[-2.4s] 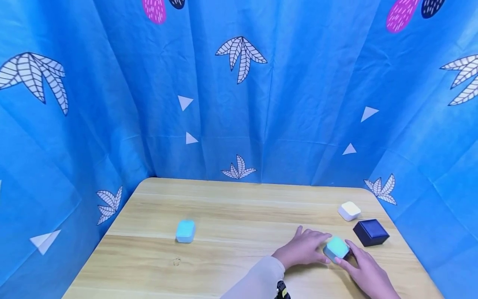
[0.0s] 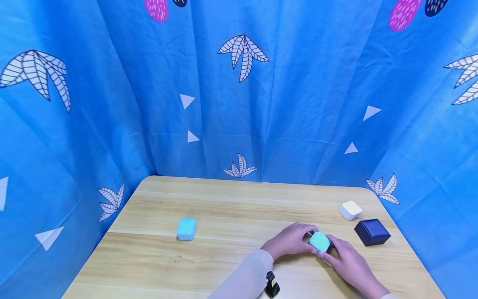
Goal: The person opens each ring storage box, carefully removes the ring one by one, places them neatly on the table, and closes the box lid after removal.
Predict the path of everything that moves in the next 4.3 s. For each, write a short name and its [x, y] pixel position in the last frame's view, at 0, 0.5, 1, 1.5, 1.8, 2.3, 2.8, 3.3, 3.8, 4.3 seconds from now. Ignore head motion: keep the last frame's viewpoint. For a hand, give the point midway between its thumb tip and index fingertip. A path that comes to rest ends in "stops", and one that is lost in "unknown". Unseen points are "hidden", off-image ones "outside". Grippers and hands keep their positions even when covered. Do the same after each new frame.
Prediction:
turquoise ring box: [320, 243] [310, 239] [302, 237] [292, 235] [288, 234] [280, 235] [274, 234] [268, 233] [256, 233] [243, 232]
left hand: [318, 244] [307, 239] [300, 236] [288, 235] [282, 235] [274, 236] [268, 236] [262, 234] [251, 233] [238, 234]
right hand: [320, 244] [311, 241] [303, 238] [294, 236] [289, 235] [280, 236] [275, 234] [269, 234] [256, 233] [244, 234]

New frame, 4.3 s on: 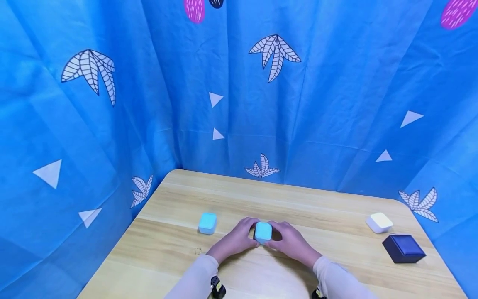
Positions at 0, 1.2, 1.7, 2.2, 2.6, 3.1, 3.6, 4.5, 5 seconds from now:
turquoise ring box: [263, 233] [248, 229] stops
left hand: [258, 233] [242, 229] [244, 230] unknown
right hand: [263, 234] [247, 231] [246, 231] [246, 232] [246, 232] [246, 229] [246, 227] [250, 220] [250, 218]

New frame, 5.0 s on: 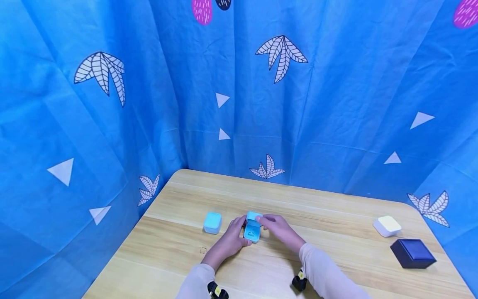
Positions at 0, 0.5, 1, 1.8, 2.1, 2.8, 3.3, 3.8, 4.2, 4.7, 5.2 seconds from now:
thin silver ring: [252, 233] [252, 233] [252, 233] [251, 232] [251, 232] [252, 231] [253, 230] [252, 237] [251, 246] [246, 257] [245, 259]
right hand: [255, 218] [260, 218] [258, 230] [248, 234] [249, 234] [250, 233] [251, 231] [250, 238] [250, 248] [244, 257] [243, 259]

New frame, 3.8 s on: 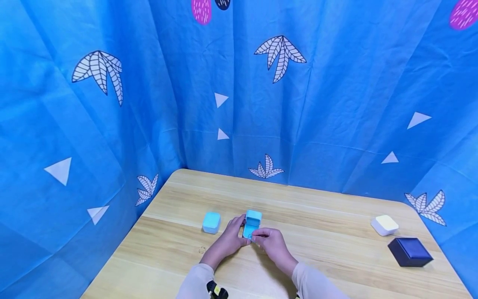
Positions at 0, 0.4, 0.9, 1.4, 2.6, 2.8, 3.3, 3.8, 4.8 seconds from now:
thin silver ring: [251, 237] [250, 246] [244, 256] stops
right hand: [249, 237] [249, 247] [243, 256] [242, 259] [242, 256] [242, 248] [244, 228] [247, 216] [253, 209]

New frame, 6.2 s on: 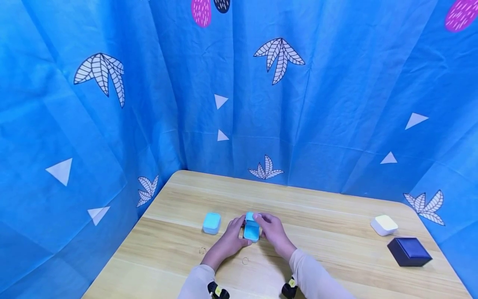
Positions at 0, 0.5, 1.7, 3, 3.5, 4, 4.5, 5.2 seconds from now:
left hand: [245, 228] [245, 228] [246, 229] [247, 230] [245, 230] [256, 217] [280, 215] [316, 219]
right hand: [252, 216] [251, 218] [250, 226] [248, 230] [250, 227] [266, 220] [292, 219] [329, 225]

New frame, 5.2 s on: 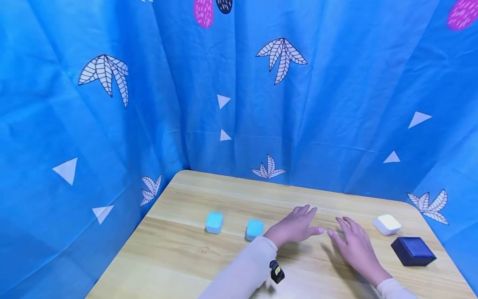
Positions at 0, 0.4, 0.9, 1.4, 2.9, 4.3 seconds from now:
dark navy ring box: [413, 251] [413, 251] [413, 251] [409, 247] [416, 247] [397, 249]
left hand: [319, 219] [336, 223] [361, 230] [376, 239] [405, 249] [386, 246]
right hand: [332, 225] [349, 230] [376, 234] [404, 242] [424, 253] [404, 249]

